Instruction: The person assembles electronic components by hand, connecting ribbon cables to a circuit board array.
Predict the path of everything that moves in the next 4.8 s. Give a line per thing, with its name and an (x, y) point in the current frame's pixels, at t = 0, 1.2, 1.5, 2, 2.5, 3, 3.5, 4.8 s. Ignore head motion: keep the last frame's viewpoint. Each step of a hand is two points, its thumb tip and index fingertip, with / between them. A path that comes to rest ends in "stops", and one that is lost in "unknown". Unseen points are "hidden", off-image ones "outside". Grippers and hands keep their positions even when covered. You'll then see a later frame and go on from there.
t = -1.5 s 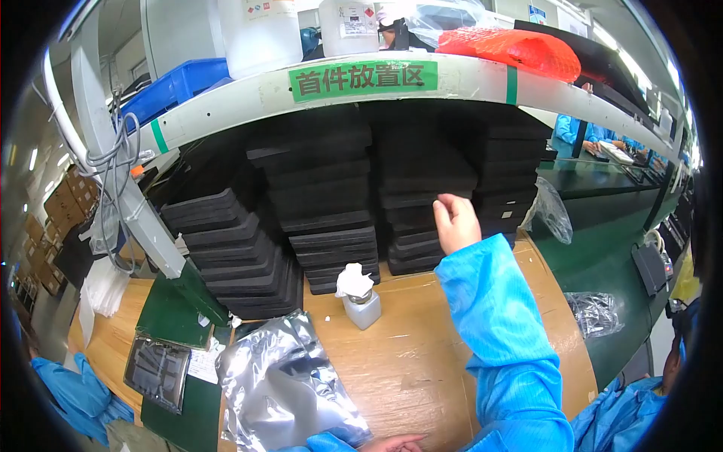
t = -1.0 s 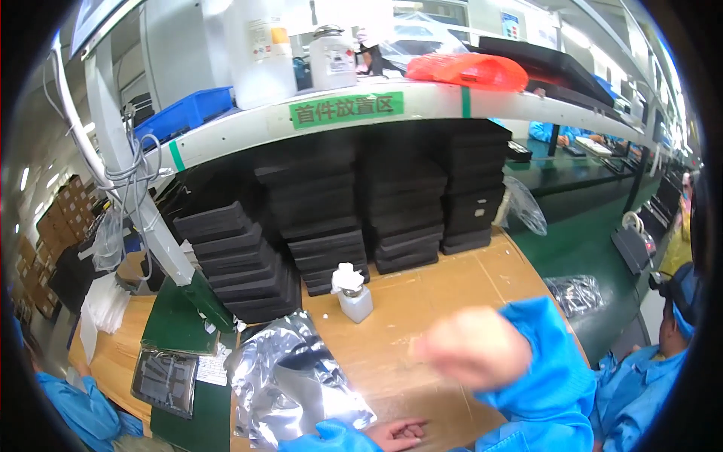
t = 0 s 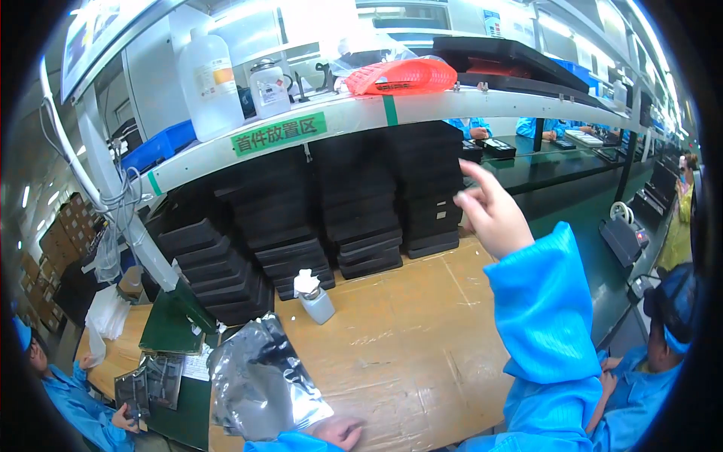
red bubble wrap: (401, 77) (429, 356) (412, 375) (418, 426) (402, 391) (397, 387) (402, 378) (406, 358)
black circuit board panel: hidden (389, 314) (355, 327) (426, 368) (446, 322) (472, 349) (496, 365) (510, 363)
left hand: (363, 428)/(360, 415) (378, 346)/(411, 330) (377, 371)/(396, 358) (403, 415)/(412, 388) (383, 365)/(376, 337) (376, 431)/(385, 425) (355, 421)/(354, 416) (428, 402)/(422, 381)
right hand: (462, 201)/(461, 167) (414, 406)/(409, 395) (466, 395)/(462, 388) (445, 372)/(446, 342) (455, 336)/(454, 326) (490, 360)/(489, 351) (520, 360)/(514, 352) (506, 388)/(505, 380)

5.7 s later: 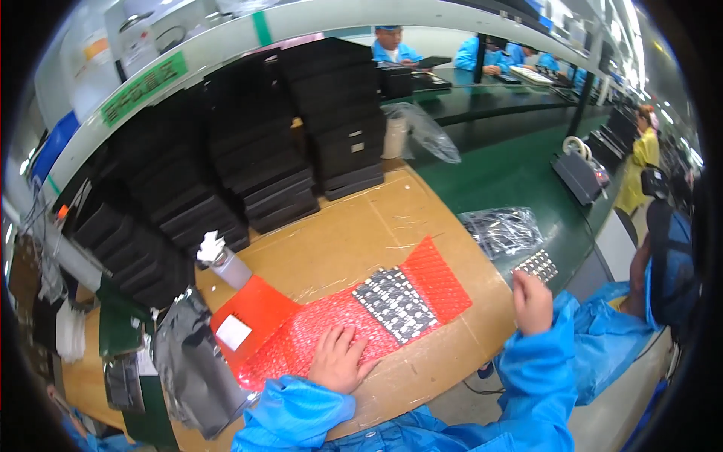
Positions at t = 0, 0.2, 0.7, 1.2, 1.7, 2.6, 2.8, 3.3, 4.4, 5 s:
black circuit board panel: (392, 306) (386, 307) (394, 295) (371, 378) stops
clear plastic bag of ribbon cables: (500, 231) (500, 231) (500, 231) (500, 231) (500, 231) (500, 231) (502, 228) (503, 226) (508, 208) (324, 335)
left hand: (374, 361)/(362, 339) (379, 359)/(367, 338) (381, 346)/(371, 326) (322, 371)/(315, 352) (364, 415)/(347, 388) (358, 411)/(347, 383) (357, 412)/(346, 384) (358, 412)/(348, 383) (361, 413)/(355, 383) (359, 401)/(303, 351)
right hand: (515, 287)/(513, 274) (419, 334)/(420, 314) (410, 323)/(416, 301) (412, 398)/(404, 387) (430, 378)/(431, 361) (497, 248)/(499, 239) (492, 247)/(495, 241) (504, 237)/(498, 233) (525, 182)/(529, 166) (348, 251)/(343, 207)

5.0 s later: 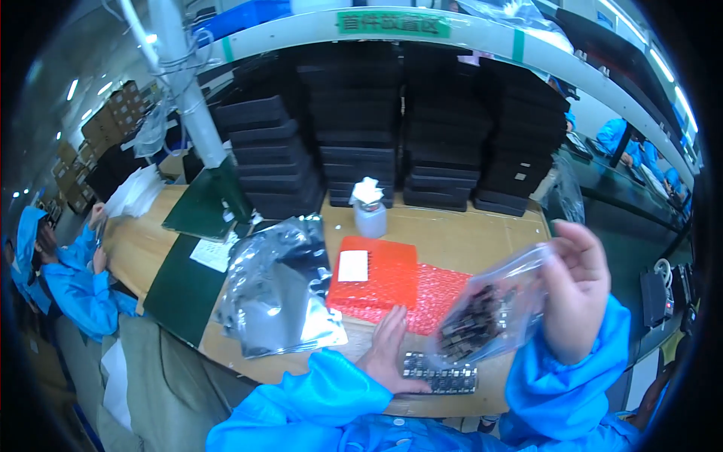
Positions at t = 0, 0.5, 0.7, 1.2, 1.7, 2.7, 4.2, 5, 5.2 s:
clear plastic bag of ribbon cables: (488, 313) (370, 338) (373, 345) (390, 353) (400, 333) (397, 337) (409, 342) (413, 324) (415, 322)
bundle of black ribbon cables: hidden hidden hidden hidden hidden (418, 280) (498, 296) (539, 290) (544, 288)
left hand: (427, 388)/(412, 322) (390, 351)/(393, 320) (388, 355)/(394, 324) (395, 364)/(407, 335) (410, 355)/(415, 326) (387, 337)/(390, 327) (402, 348)/(405, 323) (393, 335)/(396, 320) (392, 330)/(394, 316)
right hand: (548, 256)/(555, 224) (413, 350)/(409, 330) (398, 360)/(399, 336) (395, 375)/(388, 337) (405, 343)/(405, 329) (449, 325)/(452, 260) (487, 297)/(477, 288) (590, 271)/(582, 261) (598, 272)/(591, 262)

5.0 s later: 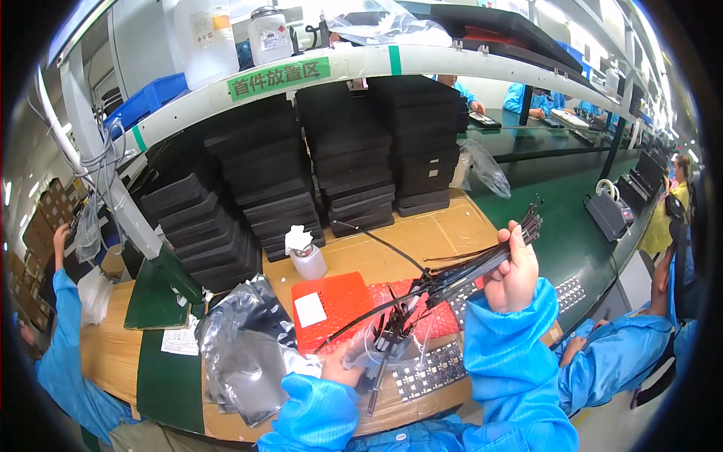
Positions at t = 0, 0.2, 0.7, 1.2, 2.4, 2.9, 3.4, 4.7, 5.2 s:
clear plastic bag of ribbon cables: (382, 341) (383, 338) (368, 335) (358, 339) (354, 343) (348, 340) (336, 341) (336, 338) (320, 333)
bundle of black ribbon cables: (480, 264) (485, 259) (558, 229) (486, 248) (466, 293) (441, 291) (418, 308) stops
left hand: (369, 357)/(366, 343) (366, 353)/(362, 341) (358, 349)/(358, 336) (344, 350)/(345, 335) (341, 356)/(343, 339) (333, 355)/(331, 340) (325, 356)/(320, 345) (323, 347)/(323, 337) (315, 345)/(313, 336)
right hand: (520, 228)/(510, 223) (529, 225)/(519, 219) (590, 220)/(584, 212) (490, 264)/(488, 262) (461, 318)/(457, 312) (427, 308)/(429, 304) (471, 287)/(470, 271) (450, 289)/(452, 285) (406, 310)/(399, 302)

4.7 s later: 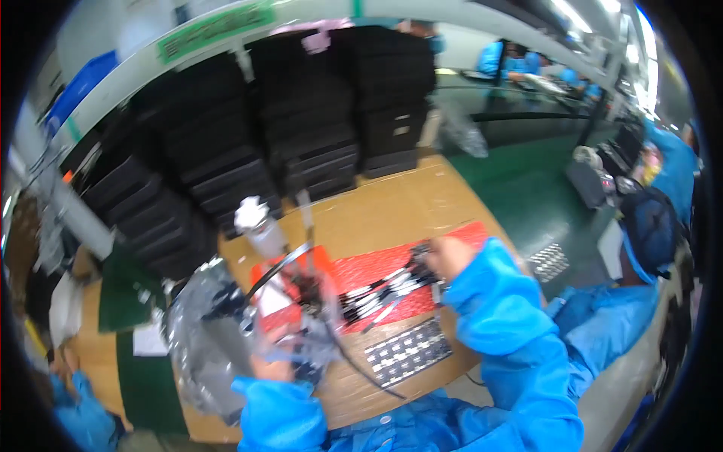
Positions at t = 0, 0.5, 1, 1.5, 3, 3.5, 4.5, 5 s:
clear plastic bag of ribbon cables: (297, 328) (286, 328) (297, 344) (296, 362) (308, 345) (348, 343) (453, 265) (515, 180)
left hand: (284, 338)/(283, 328) (276, 338)/(272, 327) (303, 337)/(302, 324) (316, 339)/(316, 325) (290, 331)/(303, 313) (333, 337)/(319, 294) (363, 342)/(341, 289) (270, 353)/(257, 327)
right hand: (418, 260)/(420, 256) (372, 287)/(363, 279) (388, 342)/(357, 332) (337, 319)/(309, 300) (413, 304)/(403, 302) (372, 305)/(362, 302) (458, 256)/(453, 246) (533, 205)/(538, 185)

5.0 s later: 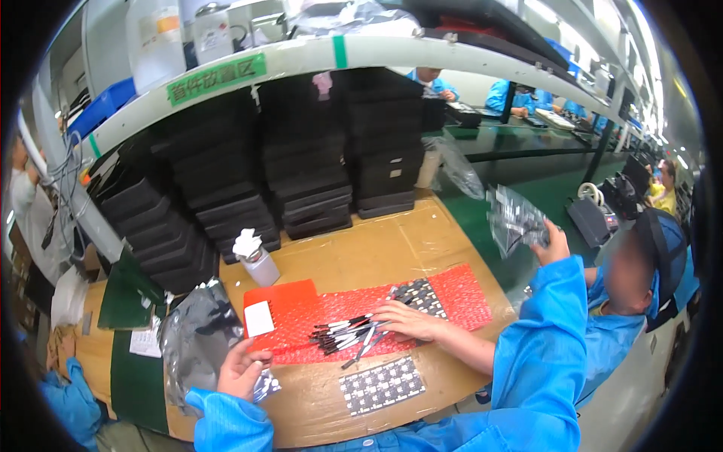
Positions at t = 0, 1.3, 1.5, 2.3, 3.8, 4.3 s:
clear plastic bag of ribbon cables: (516, 221) (502, 258) stops
black and white ribbon cable: hidden (382, 391) (385, 379) (365, 381) (382, 373) (379, 374)
black and white ribbon cable: hidden hidden (320, 411) hidden (366, 391) (363, 390)
left hand: (257, 364)/(250, 340) (327, 377)/(338, 365) (314, 371)/(324, 361) (357, 380)/(362, 375) (380, 398)/(385, 384) (374, 399)/(380, 382)
right hand: (535, 246)/(541, 226) (374, 382)/(368, 375) (376, 380)/(373, 381) (372, 391)/(389, 387) (398, 369)/(405, 368) (395, 371)/(401, 368)

